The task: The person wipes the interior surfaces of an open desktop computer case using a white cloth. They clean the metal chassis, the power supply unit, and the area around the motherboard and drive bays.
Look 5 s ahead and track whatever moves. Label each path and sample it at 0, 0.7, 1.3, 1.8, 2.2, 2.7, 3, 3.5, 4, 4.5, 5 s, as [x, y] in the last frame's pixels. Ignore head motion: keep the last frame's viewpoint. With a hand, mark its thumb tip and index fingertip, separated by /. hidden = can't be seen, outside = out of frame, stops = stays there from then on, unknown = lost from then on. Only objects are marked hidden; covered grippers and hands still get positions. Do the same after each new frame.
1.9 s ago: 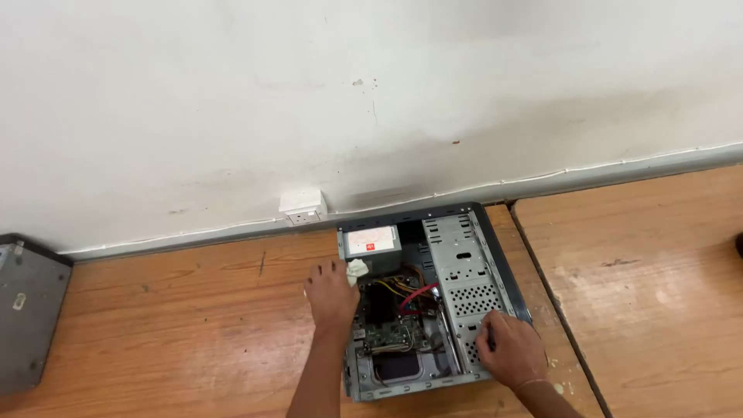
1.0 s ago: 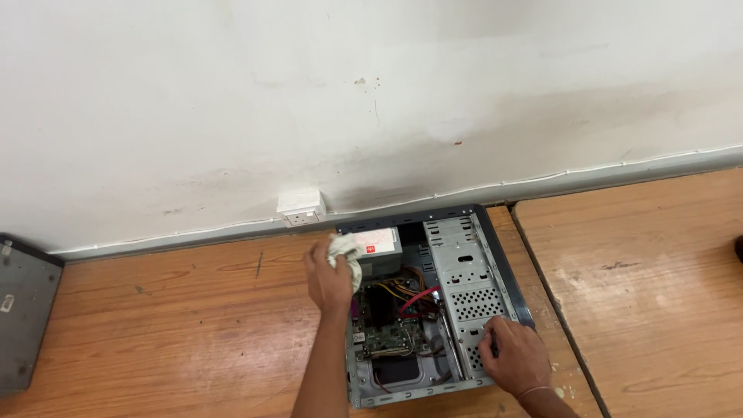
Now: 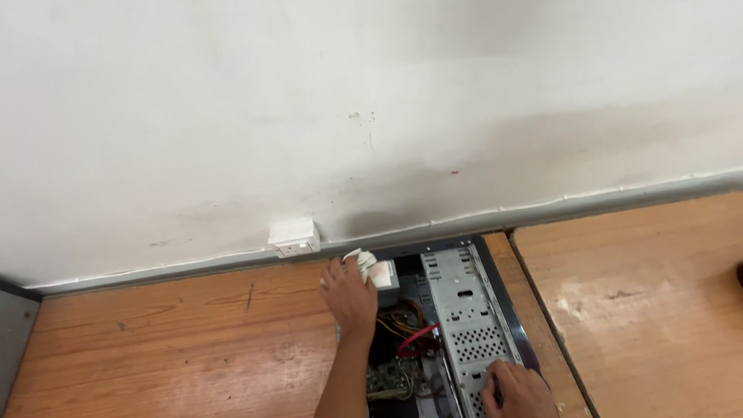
white cloth: [363, 262] [373, 264] [360, 257] [456, 257] [446, 245] [504, 308] [505, 332] [477, 365] [461, 334] [465, 316] [440, 310]
left hand: [368, 278]/[351, 257] [375, 280]/[361, 257] [367, 278]/[352, 257] [450, 270]/[453, 244] [447, 262]/[441, 241] [505, 326]/[494, 308] [496, 333]/[492, 330] [475, 362]/[446, 334] [406, 369]/[415, 404] [409, 378]/[407, 403] [405, 381]/[406, 400]
right hand: [490, 382]/[492, 374] [486, 381]/[491, 373] [490, 380]/[493, 374] [488, 386]/[490, 378] [487, 380]/[490, 373] [484, 385]/[500, 353] [483, 393]/[507, 352] [473, 381]/[474, 341] [480, 353]/[464, 324] [486, 336]/[461, 317] [457, 331]/[444, 315]

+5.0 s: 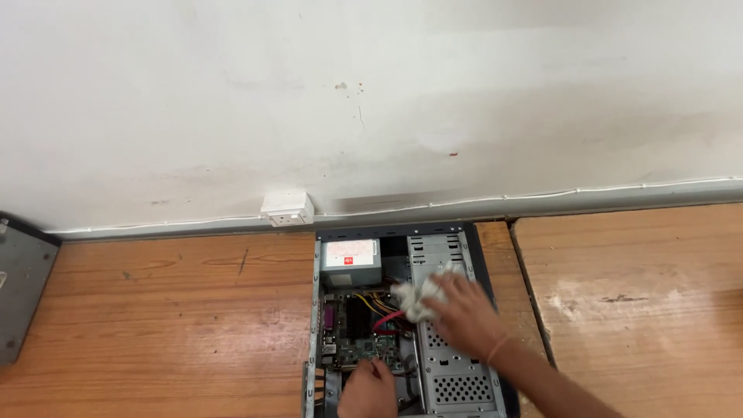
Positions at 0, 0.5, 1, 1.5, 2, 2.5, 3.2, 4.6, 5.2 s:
white cloth: [418, 296] [425, 260] [424, 293] [457, 308] [465, 348] [451, 231] [402, 228] [351, 233] [378, 231]
right hand: [431, 320]/[421, 302] [425, 287]/[421, 269] [429, 311]/[425, 299] [451, 337]/[442, 323] [460, 366]/[463, 353] [441, 244]/[445, 231] [403, 248]/[405, 230] [372, 253]/[341, 229] [401, 247]/[366, 234]

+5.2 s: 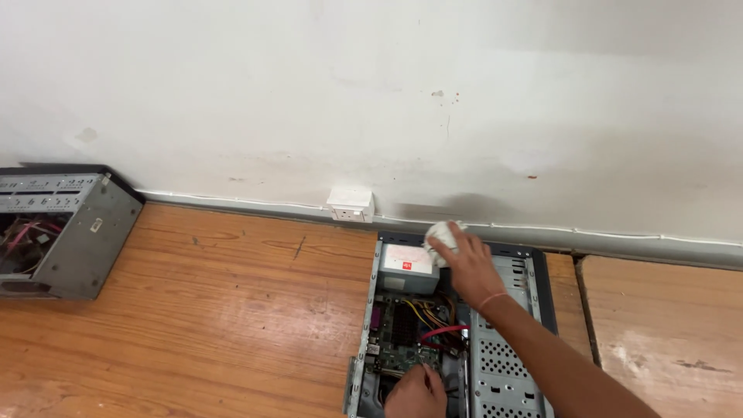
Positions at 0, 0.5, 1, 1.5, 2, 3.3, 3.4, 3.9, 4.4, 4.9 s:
white cloth: [441, 239] [485, 286] [487, 314] [517, 354] [495, 415] [354, 334] [357, 333] [351, 342] [377, 296] [374, 317]
left hand: [426, 367]/[425, 390] [428, 366]/[428, 389] [429, 361]/[426, 383] [426, 360]/[422, 384] outside/[445, 394] [354, 310]/[337, 297] [361, 306]/[344, 293] [367, 355]/[344, 321] [381, 320]/[378, 288] [376, 344]/[374, 311]
right hand: [462, 259]/[429, 240] [513, 309]/[471, 282] [507, 337]/[484, 296] [536, 387]/[511, 337] outside/[505, 389] [510, 373]/[514, 363] stops

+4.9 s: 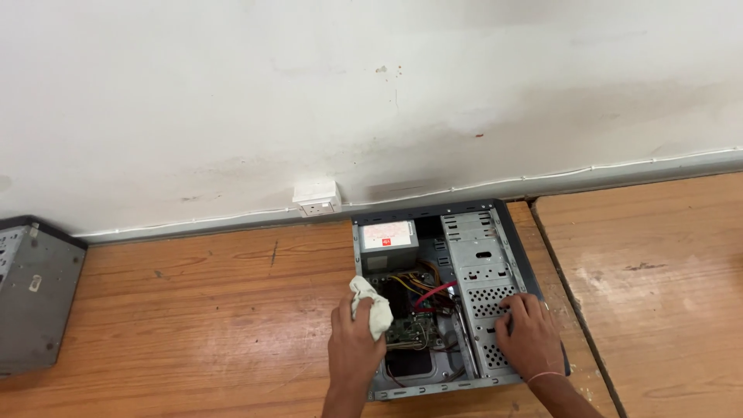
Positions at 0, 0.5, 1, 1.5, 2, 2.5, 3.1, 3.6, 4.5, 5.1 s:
white cloth: [371, 307] [370, 246] [371, 311] [372, 292] [376, 222] [385, 226] [422, 203] [402, 215] [414, 222] [483, 212]
left hand: [380, 332]/[370, 300] [375, 262]/[364, 234] [380, 333]/[366, 306] [381, 312]/[370, 281] [382, 251]/[379, 219] [396, 255]/[385, 221] [429, 215]/[409, 190] [421, 225]/[394, 199] [421, 242]/[407, 208] [488, 228]/[463, 195]
right hand: [507, 316]/[506, 307] [508, 316]/[508, 306] [495, 313]/[507, 283] [488, 317]/[498, 280] [489, 314]/[499, 284] [488, 310]/[497, 280] stops

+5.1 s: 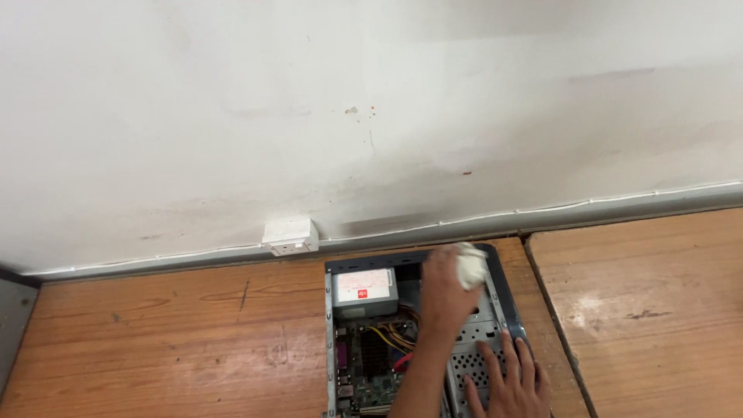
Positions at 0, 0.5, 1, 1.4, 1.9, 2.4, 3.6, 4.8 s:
white cloth: [469, 266] [464, 252] [447, 261] [376, 270] [368, 271] [354, 262] [464, 270] [485, 348]
left hand: [474, 283]/[447, 245] [465, 273]/[455, 237] [446, 284]/[443, 248] [389, 282]/[355, 258] [376, 287]/[349, 255] [372, 279]/[348, 252] [474, 301]/[468, 262] [434, 369]/[393, 327]
right hand: [469, 377]/[484, 340] [472, 377]/[483, 338] [474, 378]/[486, 340] [472, 377]/[483, 340] [472, 379]/[484, 340] [472, 376]/[484, 340] [471, 380]/[485, 341] [482, 370]/[473, 321]

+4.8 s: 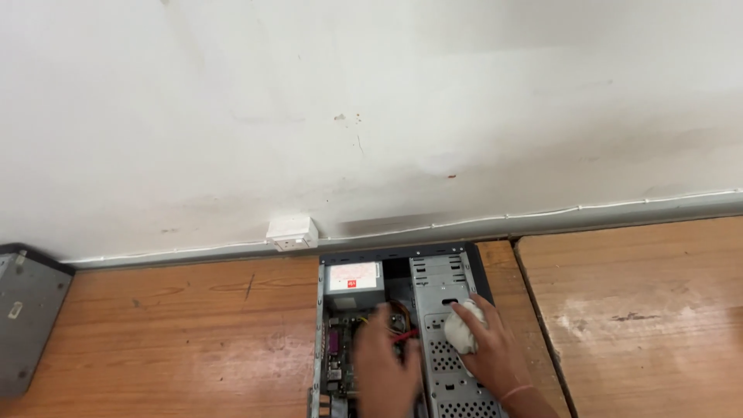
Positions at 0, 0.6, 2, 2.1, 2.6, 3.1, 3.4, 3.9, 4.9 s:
white cloth: [462, 327] [469, 312] [456, 345] [468, 342] [444, 250] [456, 306] [429, 345] [464, 395] outside
left hand: [414, 342]/[379, 304] [347, 384]/[306, 360] [347, 381]/[311, 358] [347, 381]/[311, 359] [351, 384]/[315, 362] [350, 385]/[313, 363] [349, 382]/[312, 361] [342, 378]/[306, 361] [331, 379]/[315, 368]
right hand: [460, 348]/[452, 302] [465, 330]/[466, 279] [475, 368]/[445, 334] [482, 368]/[453, 333] [451, 270]/[438, 241] [472, 332]/[441, 306] [450, 376]/[422, 338] outside/[446, 384] outside

